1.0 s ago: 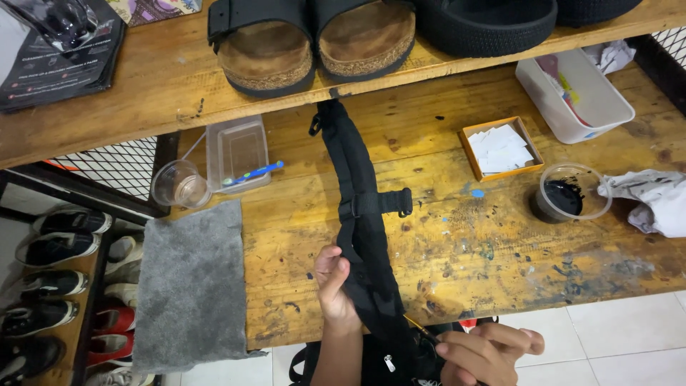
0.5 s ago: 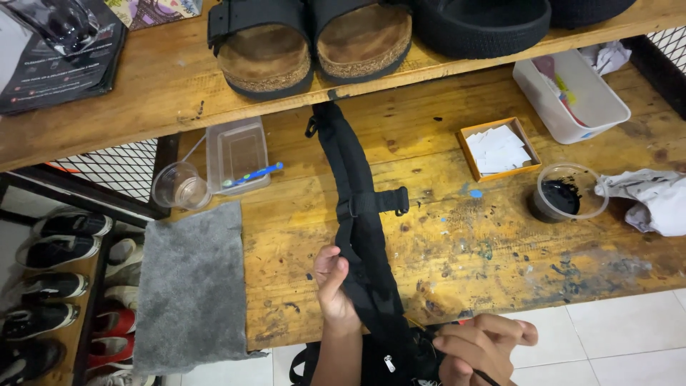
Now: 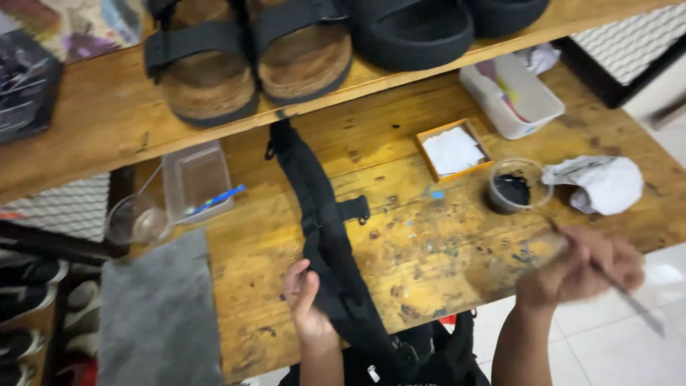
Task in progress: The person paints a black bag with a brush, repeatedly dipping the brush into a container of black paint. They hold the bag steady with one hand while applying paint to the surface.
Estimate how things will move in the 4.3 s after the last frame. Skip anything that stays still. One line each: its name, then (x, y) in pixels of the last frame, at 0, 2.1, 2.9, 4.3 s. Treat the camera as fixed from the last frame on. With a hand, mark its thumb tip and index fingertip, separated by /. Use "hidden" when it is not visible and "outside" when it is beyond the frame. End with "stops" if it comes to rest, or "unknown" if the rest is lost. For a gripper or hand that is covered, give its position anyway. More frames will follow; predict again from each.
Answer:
thin black paintbrush: (605, 276) (423, 346) (422, 342) (420, 335)
right hand: (583, 243)/(583, 246) (437, 361)/(426, 342) (500, 339)/(490, 349) (506, 330)/(500, 336)

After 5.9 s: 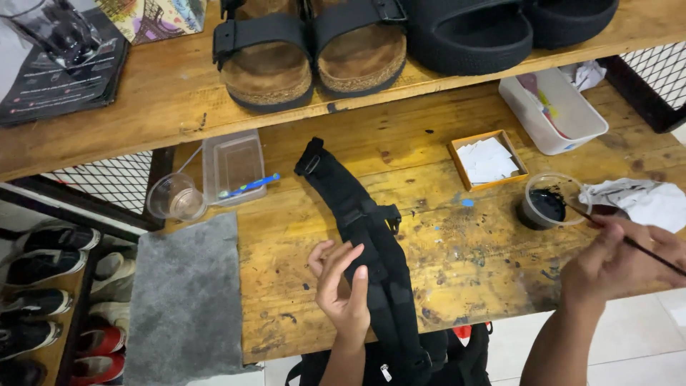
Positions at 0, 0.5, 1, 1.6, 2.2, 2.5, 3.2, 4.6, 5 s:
thin black paintbrush: (624, 238) (606, 230) (578, 327) (484, 317) (496, 309) (497, 314) (467, 320) (462, 333) (461, 339)
left hand: (364, 264)/(363, 250) (370, 273)/(364, 259) (376, 280)/(366, 272) (377, 286)/(366, 280) (378, 287)/(367, 282) (378, 288)/(368, 283) (379, 287)/(368, 283) (381, 286)/(372, 281) (381, 286)/(371, 278)
right hand: (623, 227)/(598, 220) (602, 216)/(581, 213) (562, 303)/(575, 295) (475, 308)/(450, 295) (478, 290)/(449, 283) (486, 294)/(456, 284) (476, 308)/(465, 299) (562, 331)/(548, 334) (549, 336)/(536, 351)

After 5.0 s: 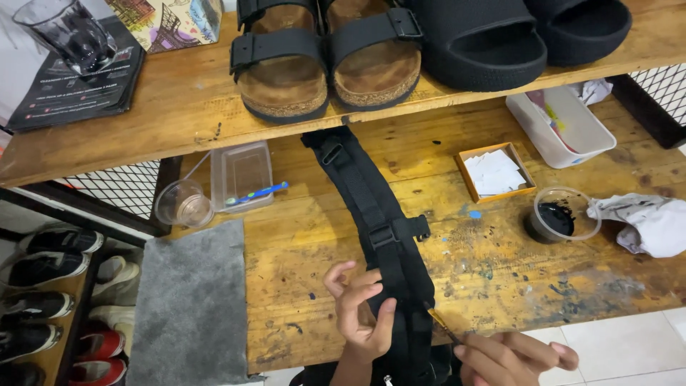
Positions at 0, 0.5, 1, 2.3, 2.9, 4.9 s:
thin black paintbrush: (467, 352) (490, 348) (576, 368) (594, 227) (638, 251) (474, 375)
left hand: (390, 297)/(381, 288) (391, 298)/(380, 289) (386, 298)/(378, 289) (384, 285)/(376, 277) (384, 284)/(377, 274) (386, 285)/(382, 280)
right hand: (557, 350)/(545, 366) (580, 350)/(576, 347) (554, 341)/(536, 326) (585, 219)/(569, 219) (628, 235)/(598, 227) (549, 363)/(546, 381)

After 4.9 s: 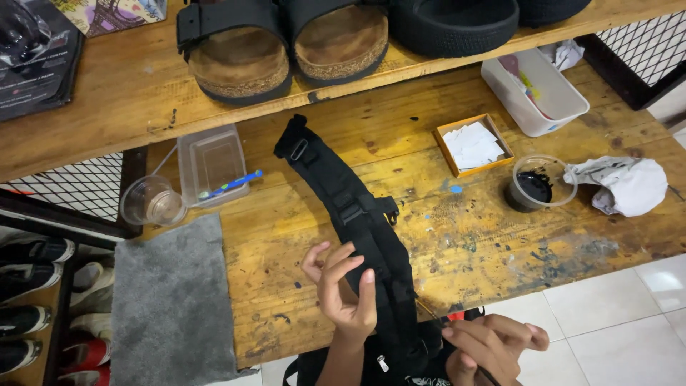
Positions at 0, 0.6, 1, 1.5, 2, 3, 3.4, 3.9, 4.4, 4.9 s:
thin black paintbrush: (461, 345) (603, 322) (579, 199) (566, 195) (571, 195) (443, 344) stops
right hand: (531, 327)/(528, 344) (594, 292)/(597, 273) (572, 187)/(553, 193) (562, 185)/(546, 189) (564, 184)/(548, 185) (527, 349)/(516, 360) (523, 347)/(513, 357) (529, 341)/(517, 344) (520, 348)/(510, 347) (526, 342)/(513, 350)

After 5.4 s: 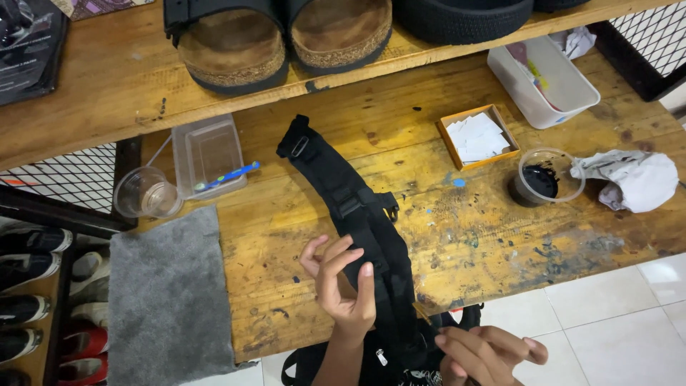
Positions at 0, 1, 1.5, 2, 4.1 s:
thin black paintbrush: (451, 347) (444, 345) (452, 349) (627, 337) (439, 346)
right hand: (537, 348)/(525, 355) (533, 348)/(518, 354) (542, 348)/(528, 349) (593, 284)/(587, 279) (525, 351)/(511, 373)

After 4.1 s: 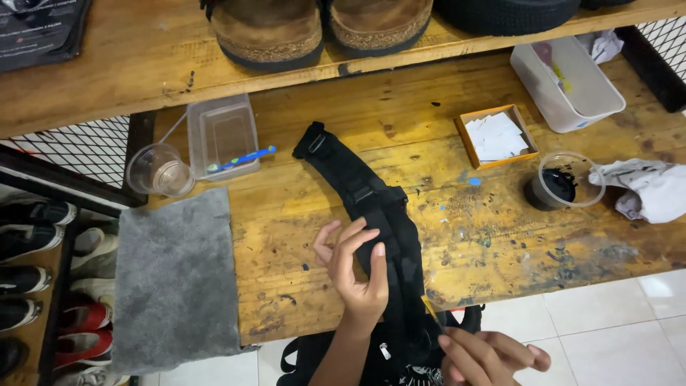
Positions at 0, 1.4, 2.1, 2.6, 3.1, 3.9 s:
thin black paintbrush: (448, 341) (454, 332) (443, 321) (446, 322) (452, 331) (650, 318)
right hand: (536, 351)/(521, 372) (543, 344)/(528, 342) (536, 340)/(520, 336) (539, 337)/(521, 330) (544, 341)/(525, 331) (631, 277)/(608, 271)

